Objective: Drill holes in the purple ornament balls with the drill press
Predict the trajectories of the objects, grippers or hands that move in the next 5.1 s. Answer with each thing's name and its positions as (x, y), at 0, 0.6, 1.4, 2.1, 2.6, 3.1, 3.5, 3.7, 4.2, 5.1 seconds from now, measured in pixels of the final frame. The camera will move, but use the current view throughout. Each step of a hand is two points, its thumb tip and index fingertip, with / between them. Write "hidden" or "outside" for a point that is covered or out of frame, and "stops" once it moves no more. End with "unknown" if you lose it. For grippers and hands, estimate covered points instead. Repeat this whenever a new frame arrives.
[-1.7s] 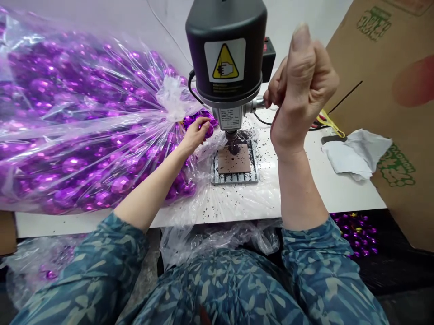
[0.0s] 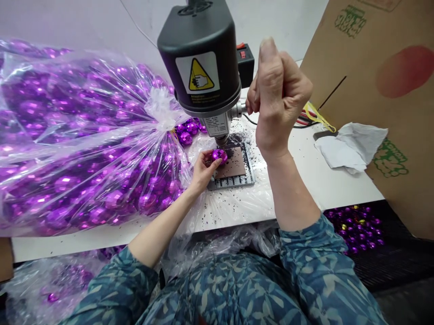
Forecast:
purple ornament ball: (219, 158) (226, 159) (228, 156) (221, 157) (222, 156) (227, 159) stops
left hand: (222, 158)/(214, 152) (230, 166)/(223, 152) (233, 161)/(224, 150) (221, 158)/(217, 148) (223, 158)/(218, 148) (233, 166)/(225, 151) stops
right hand: (266, 39)/(260, 98) (270, 20)/(263, 91) (264, 32)/(252, 88) (266, 44)/(242, 62) (268, 44)/(242, 58) (268, 43)/(242, 45) (266, 53)/(262, 103) (272, 43)/(264, 104) (287, 33)/(263, 96) (258, 123)/(269, 147)

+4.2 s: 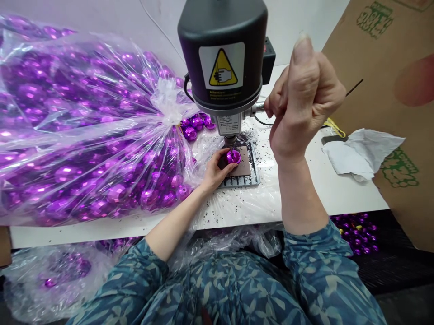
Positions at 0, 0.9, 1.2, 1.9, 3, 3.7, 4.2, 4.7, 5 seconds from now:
drill press feed lever: (266, 107) (264, 116) (264, 117) (262, 99) hidden hidden (264, 99) stops
purple ornament ball: (233, 158) (233, 157) (234, 158) (199, 163) hidden hidden hidden hidden hidden
purple ornament ball: hidden hidden hidden hidden hidden hidden hidden (197, 124) (207, 149)
left hand: (237, 164)/(230, 151) (237, 164)/(230, 150) (237, 163)/(230, 151) (207, 173)/(213, 166) unknown
right hand: (343, 29)/(286, 98) (278, 127)/(283, 151) (274, 133)/(279, 155) outside/(298, 59) unknown

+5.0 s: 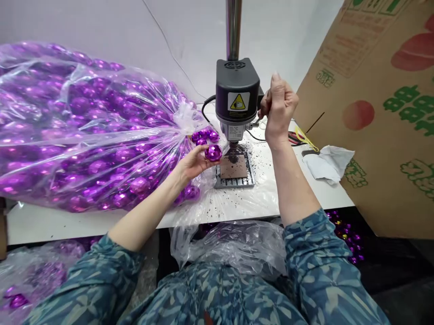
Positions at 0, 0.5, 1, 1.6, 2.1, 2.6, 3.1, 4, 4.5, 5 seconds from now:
drill press feed lever: (259, 118) (260, 117) (260, 118) (258, 119) (260, 119) (259, 119) (256, 124) (256, 130) (254, 121) (255, 120)
purple ornament ball: (214, 153) (222, 163) (214, 155) (224, 159) (229, 161) (233, 162) (233, 161) (233, 162) (233, 201) (226, 228)
left hand: (210, 147)/(211, 144) (223, 158)/(220, 154) (219, 155)/(212, 149) (225, 159)/(220, 153) (232, 164)/(226, 155) (237, 169)/(230, 157) (237, 168)/(231, 157) (236, 169)/(231, 157) (239, 213)/(240, 200) (226, 239)/(224, 233)
right hand: (291, 75)/(271, 102) (292, 79)/(271, 102) (283, 73)/(272, 102) (276, 73)/(265, 100) (287, 78)/(272, 101) (283, 77)/(272, 105) (274, 105)/(269, 138) (266, 136)/(266, 154) (279, 89)/(274, 114) (279, 83)/(272, 114)

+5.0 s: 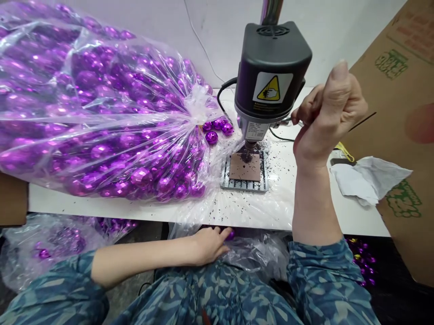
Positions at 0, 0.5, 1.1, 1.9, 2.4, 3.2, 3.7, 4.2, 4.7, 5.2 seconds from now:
drill press feed lever: (290, 119) (293, 120) (295, 122) (297, 122) (297, 122) (290, 126) (287, 128) (289, 127) (291, 125) (292, 120)
purple ornament ball: (229, 235) (238, 231) (238, 231) (238, 231) (238, 231) (238, 231) (238, 231) (238, 231) hidden hidden
purple ornament ball: (212, 137) (213, 134) (239, 168) (240, 160) (246, 163) (247, 163) (247, 163) (247, 163) (229, 239) hidden
left hand: (227, 245)/(226, 237) (224, 148)/(226, 143) (234, 160)/(238, 159) (240, 160)/(236, 151) (247, 170)/(244, 156) (250, 169)/(245, 155) (250, 169)/(245, 156) (250, 169)/(245, 155) (226, 253)/(237, 243) (223, 144)/(226, 140)
right hand: (354, 60)/(317, 112) (351, 64)/(315, 110) (355, 69)/(318, 111) (371, 72)/(318, 110) (370, 74)/(315, 109) (329, 112)/(302, 146) (306, 136)/(300, 158) (310, 127)/(298, 155) (348, 87)/(316, 119) (345, 76)/(317, 118)

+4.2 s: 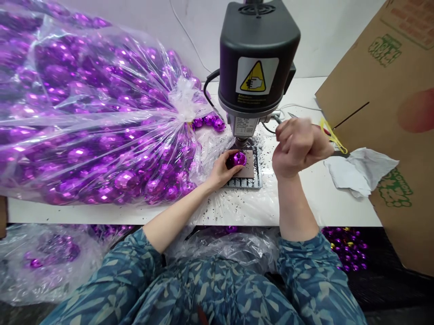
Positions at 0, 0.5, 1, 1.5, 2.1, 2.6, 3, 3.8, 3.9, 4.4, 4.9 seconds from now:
drill press feed lever: (279, 121) (280, 118) (281, 113) (286, 114) (286, 116) (285, 117) (284, 118) (278, 124) (278, 124) (283, 116) (282, 119)
purple ornament ball: (239, 160) (224, 239) hidden hidden hidden hidden hidden hidden hidden hidden hidden
purple ornament ball: hidden hidden (199, 125) (215, 125) (232, 157) (239, 159) (239, 160) (239, 160) (239, 160) (232, 165) hidden
left hand: (243, 166)/(238, 151) (221, 253)/(232, 242) (215, 141)/(218, 136) (225, 129)/(219, 121) (235, 160)/(231, 149) (239, 169)/(238, 153) (243, 167)/(236, 153) (243, 166)/(236, 153) (243, 166)/(236, 153) (239, 170)/(231, 159) (207, 247)/(224, 239)
right hand: (300, 120)/(290, 150) (340, 71)/(307, 111) (338, 58)/(308, 110) (330, 66)/(306, 112) (331, 71)/(304, 113) (326, 75)/(301, 116) (321, 90)/(299, 130) (291, 133)/(290, 157) (291, 136)/(288, 159) (347, 60)/(304, 113) (343, 67)/(305, 111)

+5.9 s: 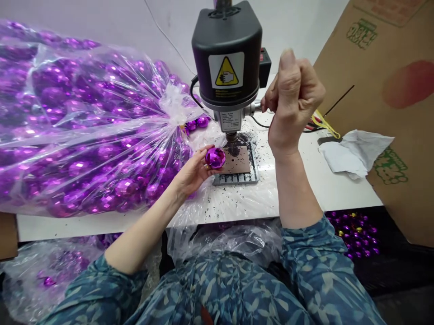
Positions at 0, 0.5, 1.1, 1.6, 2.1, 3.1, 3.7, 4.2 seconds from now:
purple ornament ball: (216, 159) (219, 157) (225, 152) (232, 157) (234, 156) (234, 157) (229, 160) hidden
left hand: (208, 149)/(215, 147) (217, 154)/(215, 150) (228, 157)/(218, 148) (235, 166)/(229, 150) (237, 165)/(230, 150) (237, 165)/(232, 150) (234, 168)/(226, 156) (217, 220)/(231, 218)
right hand: (301, 57)/(280, 97) (298, 68)/(275, 96) (282, 57)/(272, 87) (279, 58)/(258, 72) (294, 77)/(264, 95) (272, 120)/(275, 145) (288, 34)/(283, 95) (290, 40)/(283, 95)

